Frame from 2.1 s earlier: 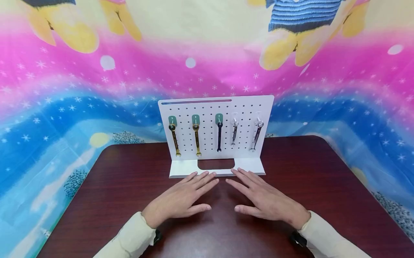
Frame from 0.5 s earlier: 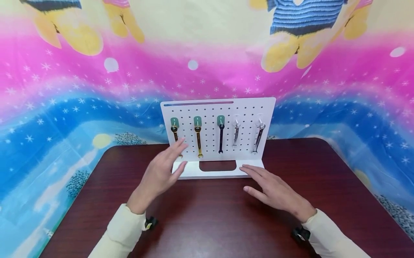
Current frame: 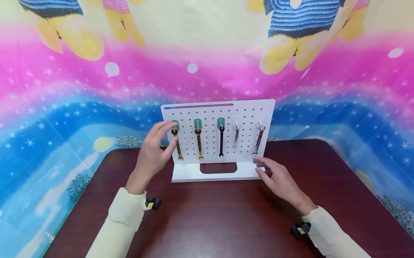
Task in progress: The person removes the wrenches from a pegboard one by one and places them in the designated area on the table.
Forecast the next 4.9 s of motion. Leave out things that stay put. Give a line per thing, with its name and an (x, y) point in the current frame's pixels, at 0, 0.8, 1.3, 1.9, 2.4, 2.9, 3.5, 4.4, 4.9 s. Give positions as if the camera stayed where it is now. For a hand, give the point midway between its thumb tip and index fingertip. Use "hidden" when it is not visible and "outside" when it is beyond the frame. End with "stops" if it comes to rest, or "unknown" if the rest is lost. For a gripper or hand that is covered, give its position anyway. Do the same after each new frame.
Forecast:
large silver wrench: (259, 140) (259, 140) (259, 140) (257, 141) (258, 145) (261, 148) (265, 150) (276, 168) (273, 172)
left hand: (179, 130) (165, 108) stops
right hand: (257, 164) (263, 148) (263, 144) (259, 146) (259, 148) (262, 149) (267, 146) (277, 164) (275, 168)

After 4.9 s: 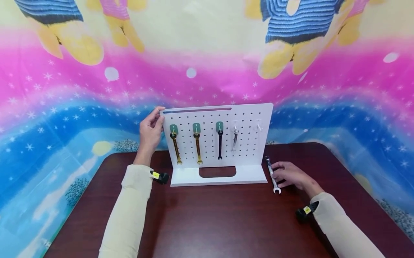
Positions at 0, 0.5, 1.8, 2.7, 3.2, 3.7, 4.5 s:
small silver wrench: (235, 140) (235, 140) (235, 140) (235, 140) (234, 146) (239, 151) (245, 150)
right hand: (273, 172) (272, 173) (260, 162) (239, 141) (237, 140) (239, 141) (245, 141)

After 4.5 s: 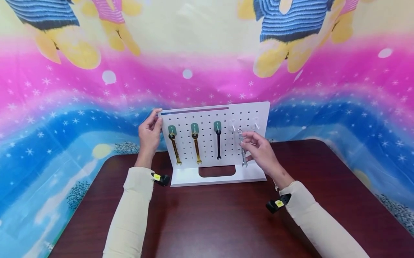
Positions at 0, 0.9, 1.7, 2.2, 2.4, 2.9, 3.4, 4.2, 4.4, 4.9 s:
small silver wrench: (243, 148) (273, 166) (281, 171) (278, 173) stops
right hand: (243, 140) (272, 157) (280, 165) (278, 166) (277, 164) (260, 157) (235, 152) (222, 146) (221, 148) (219, 150)

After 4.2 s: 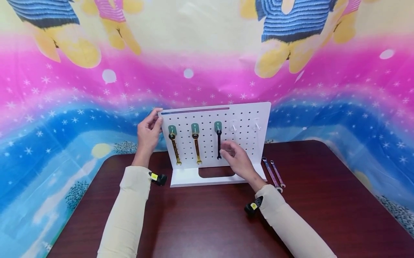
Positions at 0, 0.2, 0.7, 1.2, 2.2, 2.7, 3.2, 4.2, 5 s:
purple wrench: (219, 145) (219, 146) (218, 150) (219, 151) (221, 150) (230, 155) (252, 164) (285, 173) (286, 173)
right hand: (222, 146) (221, 148) (220, 151) (220, 151) (222, 149) (231, 153) (254, 162) (285, 170) (288, 171)

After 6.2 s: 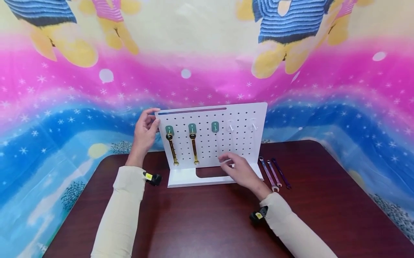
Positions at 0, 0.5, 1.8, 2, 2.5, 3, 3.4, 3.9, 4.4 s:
gold wrench: (195, 149) (195, 149) (195, 156) (195, 157) (194, 157) (197, 158) (205, 158) (217, 163) (234, 169)
right hand: (222, 162) (203, 154) (195, 156) (195, 155) (194, 154) (196, 153) (206, 154) (218, 158) (234, 164)

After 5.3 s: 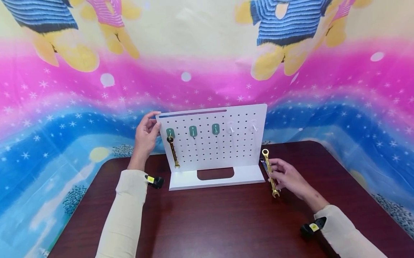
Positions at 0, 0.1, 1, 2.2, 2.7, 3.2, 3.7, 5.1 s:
gold wrench: (270, 173) (273, 174) (290, 175) (291, 173) (290, 172) (289, 170) (293, 176) (293, 176)
right hand: (270, 167) (273, 168) (289, 169) (291, 169) (291, 170) (287, 165) (254, 160) (177, 156)

